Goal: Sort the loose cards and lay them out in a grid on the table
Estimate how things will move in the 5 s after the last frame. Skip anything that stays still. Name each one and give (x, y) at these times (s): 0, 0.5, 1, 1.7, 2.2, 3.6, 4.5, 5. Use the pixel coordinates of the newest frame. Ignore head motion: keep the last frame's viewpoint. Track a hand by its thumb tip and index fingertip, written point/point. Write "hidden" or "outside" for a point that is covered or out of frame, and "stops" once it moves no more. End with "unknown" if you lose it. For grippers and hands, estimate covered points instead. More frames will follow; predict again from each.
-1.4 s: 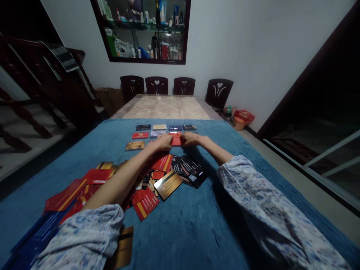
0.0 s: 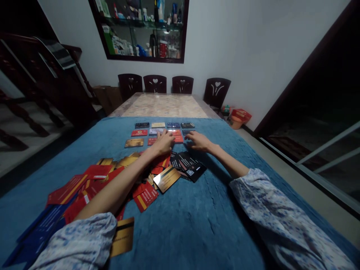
black card with white text: (185, 161) (185, 161) (185, 162) (189, 161) (191, 157) (189, 152) stops
left hand: (169, 145)/(174, 144) (178, 155)/(183, 156) (175, 161)/(185, 163) (184, 161)/(186, 163) (185, 163)/(184, 166) (180, 153)/(188, 148) (181, 159)/(187, 148) (181, 159)/(186, 148)
right hand: (188, 145)/(184, 140) (194, 156)/(189, 154) (190, 166)/(184, 165) (195, 166)/(190, 157) (200, 164)/(196, 162) (198, 149)/(193, 147) (198, 158)/(190, 146) (195, 159)/(191, 147)

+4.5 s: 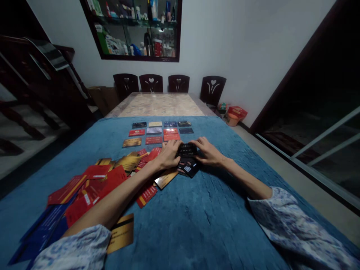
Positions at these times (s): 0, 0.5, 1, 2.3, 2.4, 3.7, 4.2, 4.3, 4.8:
black card with white text: (187, 149) (187, 150) (185, 150) (163, 144) (161, 144) (142, 131) (139, 126) stops
left hand: (178, 157)/(183, 146) (178, 157)/(183, 146) (176, 155)/(180, 147) (156, 151)/(160, 144) (154, 150)/(158, 143) (138, 138)/(141, 133) (135, 133)/(138, 128) stops
right hand: (195, 156)/(186, 143) (192, 156)/(188, 144) (190, 156)/(187, 144) (170, 151)/(168, 141) (168, 150)/(165, 140) (151, 136)/(150, 130) (147, 131)/(146, 125) stops

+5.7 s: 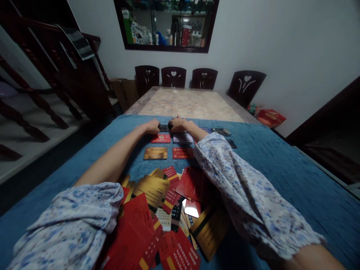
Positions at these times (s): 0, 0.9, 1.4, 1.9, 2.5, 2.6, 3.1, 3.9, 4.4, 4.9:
red card with gold stripe: (192, 184) (192, 184) (192, 184) (192, 184) (192, 184) (192, 184) (196, 182) (195, 181) (197, 180) (198, 178)
left hand: (156, 133)/(159, 131) (156, 132)/(161, 126) (158, 133)/(161, 129) (165, 144)/(168, 141) (178, 165)/(184, 161) (183, 170)/(187, 167) (195, 188)/(194, 185) (193, 193)/(189, 190) (191, 191)/(191, 190) (189, 189)/(190, 192)
right hand: (170, 132)/(169, 127) (171, 133)/(169, 124) (174, 131)/(172, 129) (188, 147)/(186, 147) (198, 169)/(194, 167) (199, 174)/(192, 171) (205, 184)/(189, 176) (205, 184)/(195, 177) (207, 187)/(198, 181) (207, 185)/(205, 186)

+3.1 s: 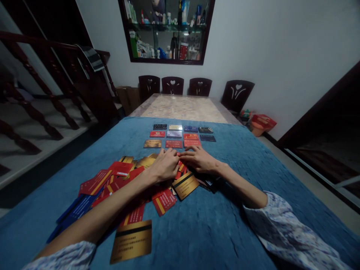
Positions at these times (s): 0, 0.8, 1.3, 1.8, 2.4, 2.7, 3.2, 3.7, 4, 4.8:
red card with gold stripe: (181, 164) (180, 163) (181, 162) (182, 159) (182, 157) (182, 158) (182, 156) (182, 155) (182, 155) (186, 153)
left hand: (179, 165)/(179, 165) (177, 169)/(175, 168) (176, 167)/(176, 168) (174, 165)/(175, 169) (170, 160)/(175, 162) (170, 159)/(178, 157) (170, 159)/(179, 152) (172, 156)/(178, 152) (171, 154)/(178, 151) (177, 158)/(180, 151)
right hand: (187, 164)/(176, 160) (187, 165)/(181, 160) (187, 165)/(183, 163) (186, 163)/(187, 165) (190, 155)/(184, 155) (190, 155)/(183, 152) (190, 154)/(182, 151) (188, 158)/(180, 149) (188, 159)/(180, 147) (190, 159)/(187, 147)

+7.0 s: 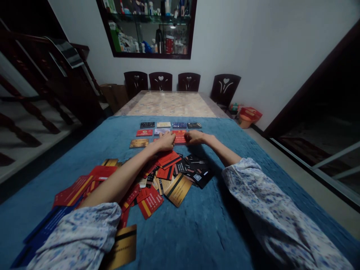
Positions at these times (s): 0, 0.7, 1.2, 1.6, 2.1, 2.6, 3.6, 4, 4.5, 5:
gold card with black stripe: (178, 189) (178, 189) (178, 189) (177, 191) (176, 185) (180, 165) (179, 163) (182, 161) (177, 157) (178, 156)
left hand: (171, 144)/(175, 143) (166, 156)/(175, 148) (169, 170)/(177, 160) (172, 172)/(175, 164) (172, 166)/(174, 164) (169, 166)/(179, 160) (173, 164)/(176, 157) (171, 167)/(179, 158) (170, 165)/(178, 156) (167, 158)/(173, 153)
right hand: (188, 144)/(186, 142) (190, 144)/(186, 139) (188, 170)/(182, 168) (187, 191)/(174, 181) (188, 187)/(175, 176) (187, 173)/(182, 159) (178, 169)/(178, 154) (189, 156)/(176, 153) (182, 155)/(177, 155) (183, 154)/(178, 154)

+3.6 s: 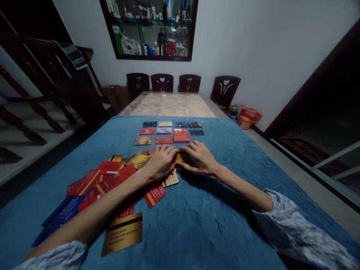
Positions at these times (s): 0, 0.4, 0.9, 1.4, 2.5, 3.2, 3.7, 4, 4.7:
gold card with black stripe: (180, 159) (183, 157) (179, 153) (179, 153) (177, 154) (175, 153) (171, 150) (164, 147) (146, 141)
left hand: (174, 160)/(178, 154) (173, 162)/(181, 155) (172, 161)/(179, 152) (170, 154)/(175, 149) (165, 157)/(173, 151) (165, 159)/(172, 150) (161, 155)/(166, 149) (155, 153)/(159, 145) (138, 148)/(142, 141)
right hand: (180, 165)/(179, 151) (190, 152)/(178, 149) (183, 151)/(179, 152) (184, 151)/(179, 151) (183, 157)/(178, 148) (183, 157)/(178, 147) (177, 156)/(176, 145) (171, 153)/(170, 142) (152, 146)/(154, 141)

